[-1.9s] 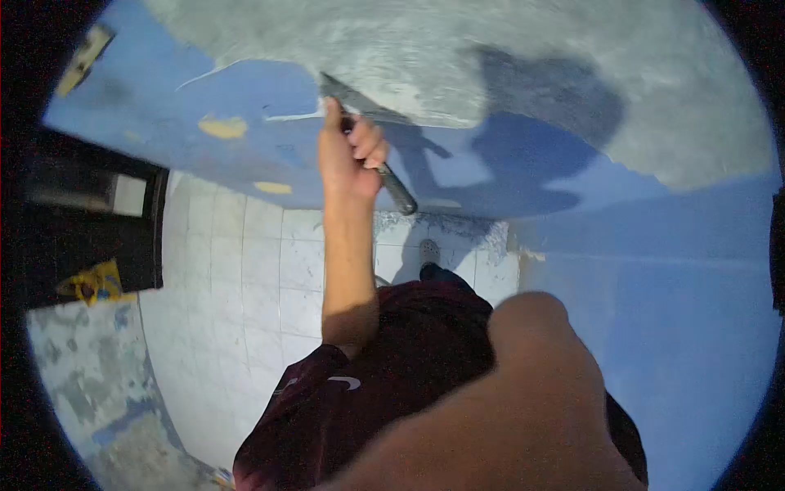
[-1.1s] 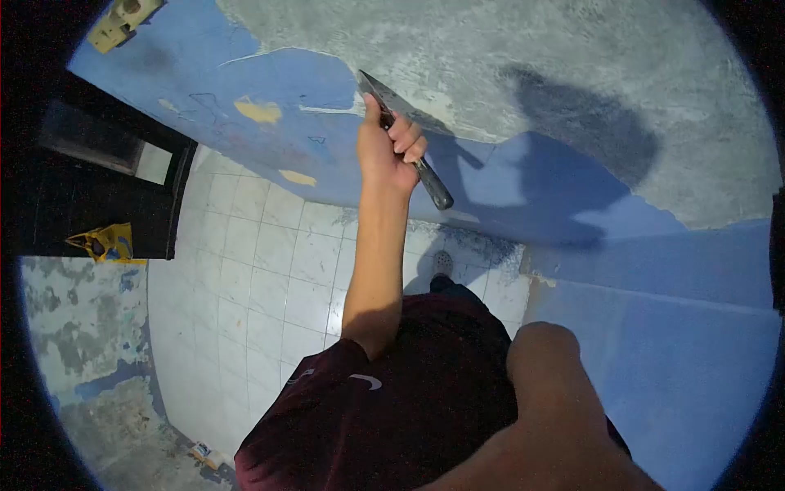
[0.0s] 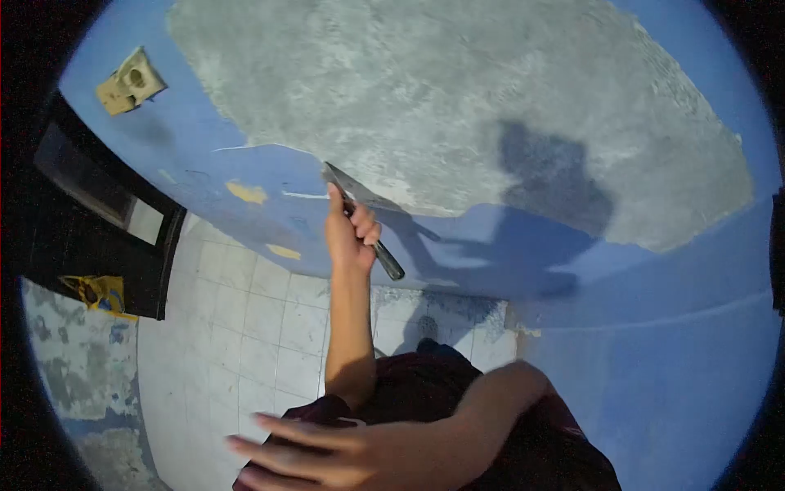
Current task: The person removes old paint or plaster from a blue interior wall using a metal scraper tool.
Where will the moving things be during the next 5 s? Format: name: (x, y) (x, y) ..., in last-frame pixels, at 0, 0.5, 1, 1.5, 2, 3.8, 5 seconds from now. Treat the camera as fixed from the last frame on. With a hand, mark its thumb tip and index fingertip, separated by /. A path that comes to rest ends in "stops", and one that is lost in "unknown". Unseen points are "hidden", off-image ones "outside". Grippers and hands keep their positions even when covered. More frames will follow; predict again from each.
metal scraper with black handle: (357, 217) (357, 226) (371, 228) (364, 226) (361, 224) (364, 219) (352, 213)
right hand: outside (432, 477)/(406, 465) (455, 277)/(417, 264) (480, 255)/(415, 256) (495, 236)/(425, 241) (474, 327)/(469, 323) (367, 240)/(374, 242)

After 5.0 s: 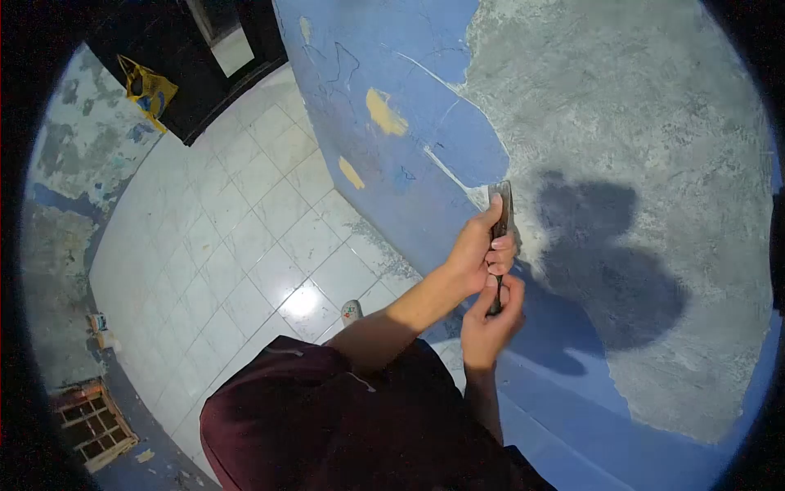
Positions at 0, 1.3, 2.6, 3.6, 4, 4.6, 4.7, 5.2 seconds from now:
metal scraper with black handle: (499, 243) (432, 243) (417, 223) (419, 216) (417, 210) (430, 221) (432, 225) (447, 227)
left hand: (495, 194)/(496, 234) (431, 231)/(433, 251) (418, 216)/(412, 239) (420, 213)/(415, 233) (420, 210)/(409, 229) (432, 220)/(429, 241) (436, 223)/(435, 244) (442, 216)/(446, 247)
right hand: (494, 279)/(497, 283) (451, 241)/(456, 236) (453, 189)/(448, 197) (454, 182)/(446, 194) (460, 184)/(450, 199) (443, 197)/(439, 204) (440, 203)/(437, 209) (459, 284)/(467, 283)

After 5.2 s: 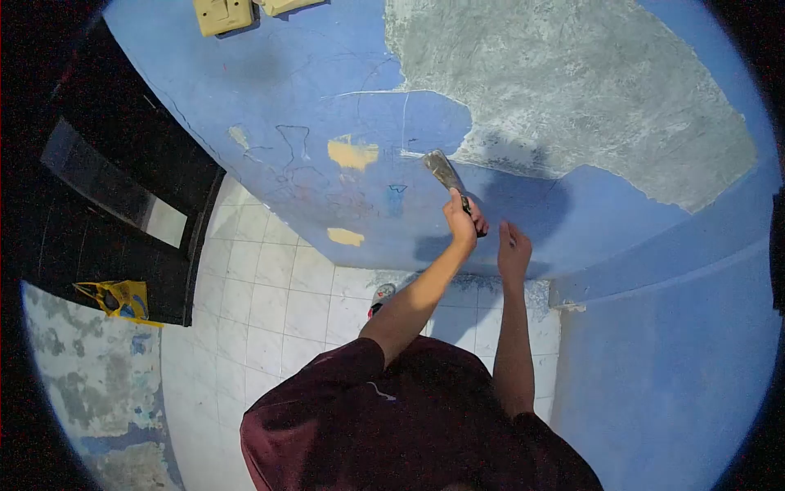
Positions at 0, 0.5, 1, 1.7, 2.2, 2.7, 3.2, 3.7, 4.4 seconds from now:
metal scraper with black handle: (459, 194) (446, 200) (408, 200) (409, 202) (403, 198) (407, 196) (367, 175) (403, 199) (421, 202)
left hand: (450, 189)/(470, 208) (437, 193)/(456, 212) (405, 195)/(411, 222) (404, 194)/(412, 219) (402, 193)/(406, 213) (403, 191)/(405, 211) (370, 174)/(357, 187) (404, 197)/(398, 214) (422, 198)/(429, 218)
right hand: (500, 225)/(503, 222) (465, 359)/(459, 355) (423, 176)/(418, 178) (410, 161)/(407, 170) (409, 162)/(405, 168) (411, 164)/(407, 174) (408, 219)/(405, 221) (418, 178)/(413, 181) (419, 166)/(418, 170)

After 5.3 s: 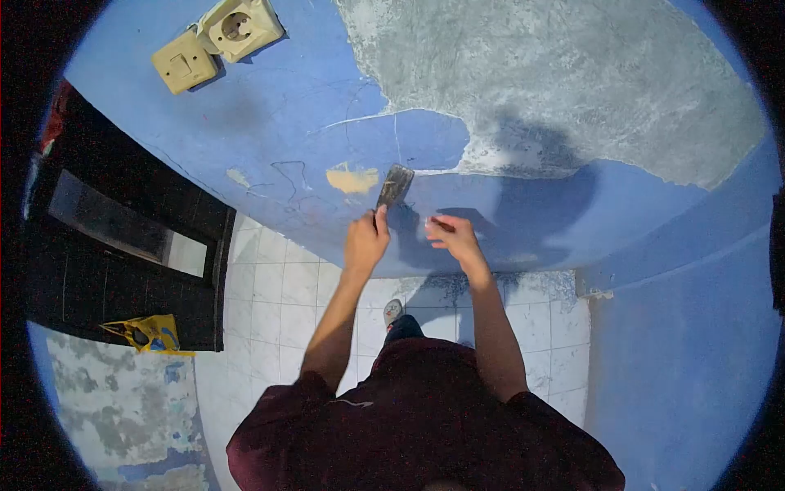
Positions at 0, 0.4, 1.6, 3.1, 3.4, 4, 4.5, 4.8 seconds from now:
metal scraper with black handle: (381, 210) (418, 220) (445, 223) (470, 208) (472, 208) (408, 228) (385, 221) (377, 219)
left hand: (382, 208)/(379, 223) (420, 220)/(416, 236) (448, 217)/(461, 235) (459, 201)/(480, 224) (455, 197)/(478, 221) (406, 227)/(416, 242) (378, 233)/(388, 224) (371, 230)/(378, 212)
right hand: (427, 222)/(428, 222) (434, 218)/(434, 209) (444, 179)/(439, 182) (504, 373)/(503, 372) (494, 371)/(493, 367) (432, 244)/(433, 227) (402, 181)/(397, 191) (401, 181)/(394, 192)

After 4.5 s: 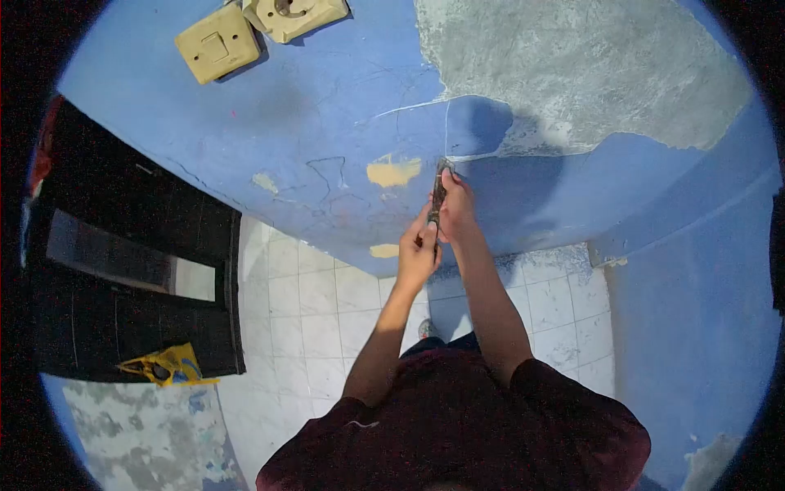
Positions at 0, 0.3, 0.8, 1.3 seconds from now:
left hand: (433, 222)/(439, 212) (426, 219)/(428, 201) (418, 215)/(419, 196) (427, 220)/(429, 202)

